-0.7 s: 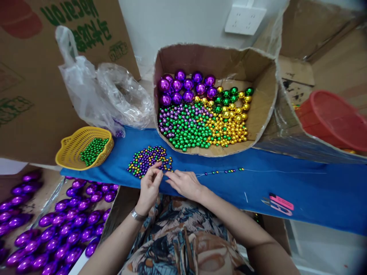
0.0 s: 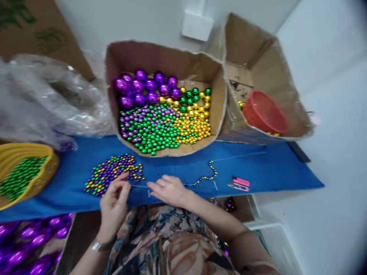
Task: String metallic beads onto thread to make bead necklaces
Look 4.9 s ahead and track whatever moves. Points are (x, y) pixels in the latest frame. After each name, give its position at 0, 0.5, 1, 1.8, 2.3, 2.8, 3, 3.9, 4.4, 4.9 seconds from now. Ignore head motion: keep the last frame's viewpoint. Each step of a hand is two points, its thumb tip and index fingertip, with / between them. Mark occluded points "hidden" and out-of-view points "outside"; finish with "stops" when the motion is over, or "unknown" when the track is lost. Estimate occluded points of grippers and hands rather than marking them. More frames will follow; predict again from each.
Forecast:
left hand: (131, 184)/(131, 186) (127, 191)/(127, 187) (131, 188)/(136, 182) (128, 203)/(130, 198) (128, 197)/(130, 187) (127, 197)/(129, 188) (121, 199)/(124, 191) (123, 200)/(125, 192) (126, 195)/(129, 186) (131, 192)/(133, 185)
right hand: (153, 194)/(152, 185) (157, 192)/(151, 184) (154, 193)/(149, 186) (150, 199)/(143, 192) (149, 196)/(143, 191) (147, 195)/(140, 189) (149, 201)/(141, 196) (148, 200)/(140, 195) (151, 196)/(144, 191) (149, 194)/(143, 189)

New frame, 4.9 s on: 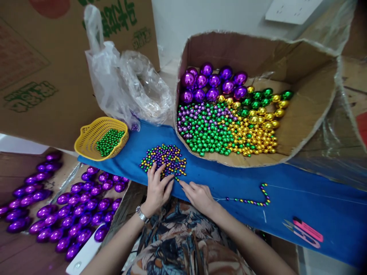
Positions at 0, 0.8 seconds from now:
left hand: (171, 181)/(174, 175) (157, 184)/(158, 180)
right hand: (185, 190)/(180, 182) (178, 195)/(171, 187)

